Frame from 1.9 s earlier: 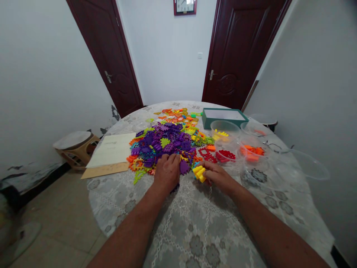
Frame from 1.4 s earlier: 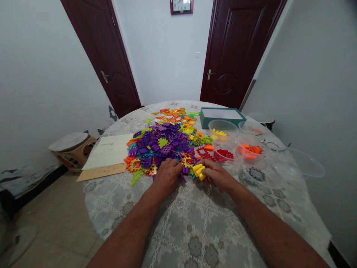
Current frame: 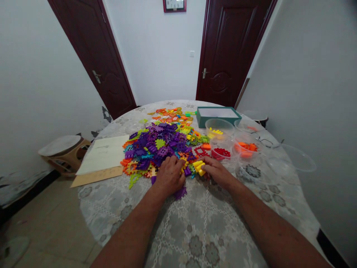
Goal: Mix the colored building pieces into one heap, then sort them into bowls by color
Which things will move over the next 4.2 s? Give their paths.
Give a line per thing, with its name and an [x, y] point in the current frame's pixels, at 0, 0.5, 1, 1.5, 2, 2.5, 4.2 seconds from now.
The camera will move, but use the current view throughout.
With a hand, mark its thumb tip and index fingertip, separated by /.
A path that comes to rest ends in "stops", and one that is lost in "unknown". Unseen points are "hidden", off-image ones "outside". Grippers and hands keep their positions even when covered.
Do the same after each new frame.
bunch of yellow building pieces: [199, 167] [200, 168] [199, 168] [202, 165] [199, 167] [196, 169] [217, 132]
yellow square frame piece: hidden [182, 163] [181, 162] [189, 163] [191, 168] [187, 170] hidden
left hand: [181, 173]/[184, 165] [178, 170]/[182, 169] [181, 164]/[183, 162] [186, 162]/[184, 162] [192, 167]/[190, 167] [186, 167]/[187, 157] [180, 161]/[181, 156]
right hand: [201, 169]/[197, 166] [201, 169]/[198, 167] [201, 169]/[197, 166] [203, 165]/[200, 162] [199, 166]/[198, 163] [197, 170]/[192, 158] unknown

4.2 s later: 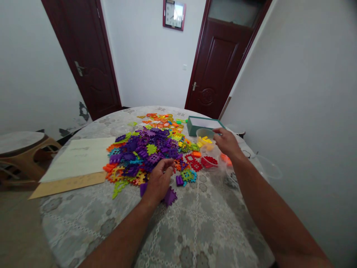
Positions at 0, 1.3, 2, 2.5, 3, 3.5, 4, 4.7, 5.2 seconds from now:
lime green lattice piece: [187, 175] [184, 169] [186, 168] [220, 143] [230, 148] stops
blue square frame piece: [192, 176] [183, 178] [177, 171] [178, 171] [178, 171] [178, 171] [189, 173] stops
left hand: [174, 168]/[175, 162] [180, 171]/[180, 167] [171, 168]/[173, 164] [173, 169]/[175, 166] [173, 169]/[175, 165] [173, 170]/[175, 164] [176, 184]/[179, 177] [180, 184]/[178, 176] [180, 186]/[177, 181]

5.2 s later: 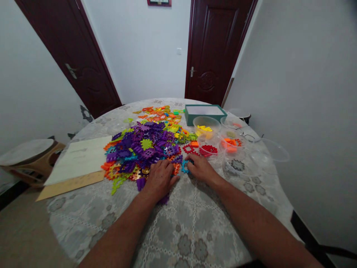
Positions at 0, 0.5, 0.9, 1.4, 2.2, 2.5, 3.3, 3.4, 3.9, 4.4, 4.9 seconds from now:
blue square frame piece: [185, 167] [186, 164] [184, 162] [200, 144] [260, 154] [260, 155] [254, 155] stops
left hand: [177, 177]/[174, 173] [177, 177]/[172, 174] [170, 165]/[170, 163] [168, 164]/[170, 160] [172, 167]/[173, 163] [173, 167]/[174, 163] [176, 170]/[177, 166] [176, 170]/[177, 166] [173, 170]/[177, 164] [167, 166]/[171, 157] [166, 166]/[169, 155]
right hand: [189, 163]/[184, 163] [189, 162]/[184, 159] [188, 161]/[183, 158] [207, 144]/[204, 142] [259, 153]/[257, 151] [258, 152]/[255, 150] unknown

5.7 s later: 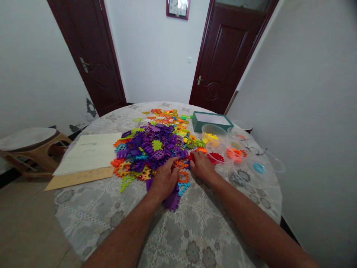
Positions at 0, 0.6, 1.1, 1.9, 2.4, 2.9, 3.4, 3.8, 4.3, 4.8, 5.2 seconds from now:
bunch of red square pieces: [192, 158] [196, 168] [196, 167] [219, 149] [219, 152] stops
orange square frame piece: [184, 176] [184, 176] [184, 176] [184, 176] [184, 176] [183, 183] [187, 184] [189, 169] [187, 168] [238, 142] [240, 153]
orange lattice piece: [181, 165] [181, 165] [181, 165] [181, 165] [179, 163] [177, 161] [177, 162] [179, 163] [185, 166] [238, 142] hidden
blue lattice piece: [183, 188] [183, 188] [183, 188] [183, 188] [183, 188] [183, 188] [183, 188] [187, 178] [190, 182] stops
left hand: [177, 168]/[180, 159] [176, 169]/[179, 159] [178, 169]/[180, 160] [179, 169]/[180, 158] [177, 165]/[177, 159] [175, 163]/[174, 155] [175, 165]/[175, 157] [176, 166]/[178, 158] [181, 171]/[187, 160] [185, 193]/[189, 179] [185, 185]/[189, 172]
right hand: [192, 161]/[191, 155] [195, 174]/[193, 163] [197, 172]/[196, 159] [223, 153]/[217, 146] [211, 157]/[205, 153] [186, 181]/[186, 180] [190, 178]/[186, 177] [194, 167]/[192, 166] [192, 169]/[192, 165] [244, 145]/[240, 140] [249, 148]/[243, 142]

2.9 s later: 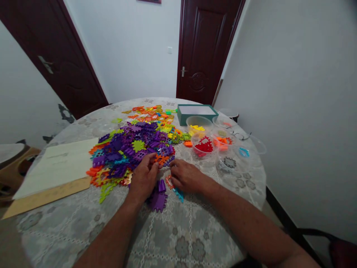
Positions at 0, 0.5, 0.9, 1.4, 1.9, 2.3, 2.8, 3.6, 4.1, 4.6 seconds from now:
orange square frame piece: [170, 182] [174, 181] [175, 166] [172, 166] [220, 132] [224, 142] [224, 142] [224, 142] [224, 142] hidden
orange lattice piece: [162, 160] [162, 161] [164, 162] [170, 164] [220, 132] hidden hidden hidden hidden hidden
blue lattice piece: [179, 194] [179, 194] [170, 177] [173, 180] [173, 180] [173, 180] [171, 170] [172, 173] [175, 157] [225, 129]
purple square plate piece: [158, 201] [158, 201] [158, 201] [158, 201] [158, 201] [158, 201] [158, 201] [161, 198] [176, 170] [176, 168]
left hand: [157, 163]/[156, 154] [158, 164]/[158, 156] [160, 166]/[161, 157] [164, 170]/[170, 158] [172, 191]/[175, 176] [171, 183]/[174, 169] [173, 179]/[173, 162] [163, 210]/[160, 184] [175, 177]/[173, 170] [169, 177]/[170, 175]
right hand: [171, 179]/[172, 178] [177, 175]/[172, 175] [178, 164]/[176, 163] [175, 166]/[176, 162] [224, 134]/[220, 129] [230, 136]/[224, 131] [174, 168]/[170, 170] [175, 168]/[172, 171] [181, 157]/[178, 154] [234, 132]/[229, 127]

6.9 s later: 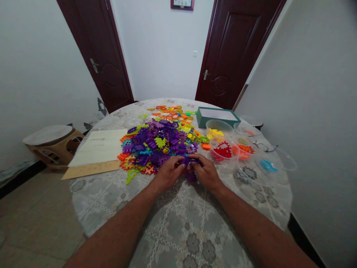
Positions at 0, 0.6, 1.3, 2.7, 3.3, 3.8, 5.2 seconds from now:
bunch of purple building pieces: [187, 162] [184, 162] [179, 159] [179, 156] [183, 161] [184, 160] [211, 125]
left hand: [186, 165]/[188, 160] [186, 164]/[187, 157] [180, 160]/[179, 152] [179, 160]/[177, 150] [183, 162]/[184, 156] [182, 162]/[184, 155] [177, 163]/[182, 157]
right hand: [192, 162]/[188, 157] [191, 166]/[186, 155] [197, 169]/[198, 166] [192, 169]/[190, 165] [191, 161]/[189, 161] [191, 164]/[185, 157] [204, 130]/[208, 125]

